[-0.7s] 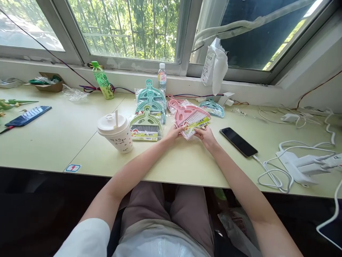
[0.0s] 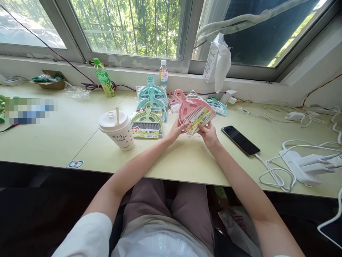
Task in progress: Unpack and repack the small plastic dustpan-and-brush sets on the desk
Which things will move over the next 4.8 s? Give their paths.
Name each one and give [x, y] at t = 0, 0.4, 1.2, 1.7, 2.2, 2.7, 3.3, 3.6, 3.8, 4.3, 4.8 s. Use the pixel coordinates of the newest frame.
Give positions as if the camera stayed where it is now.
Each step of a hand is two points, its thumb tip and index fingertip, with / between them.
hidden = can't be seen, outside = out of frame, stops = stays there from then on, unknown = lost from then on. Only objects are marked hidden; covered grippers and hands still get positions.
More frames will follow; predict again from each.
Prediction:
packaged pink dustpan-and-brush set: [193, 114] [194, 114] [183, 109] [188, 116] [190, 118] [191, 118] [196, 118] [195, 113] [195, 111] [160, 103] [150, 101]
left hand: [191, 123]/[188, 115] [191, 127]/[191, 120] [176, 118]/[176, 112] [179, 124]/[182, 125] [183, 126]/[185, 128] [185, 132]/[187, 128] [191, 127]/[185, 116] [184, 123]/[184, 117] [182, 119]/[182, 114] [152, 110]/[150, 105] [144, 111]/[139, 108]
right hand: [198, 124]/[201, 120] [198, 124]/[201, 121] [202, 122]/[202, 119] [204, 121]/[203, 121] [205, 121]/[202, 120] [205, 122]/[207, 117] [206, 125]/[207, 120] [204, 124]/[209, 119] [209, 118]/[209, 115] [213, 117]/[205, 116] [209, 118]/[200, 119]

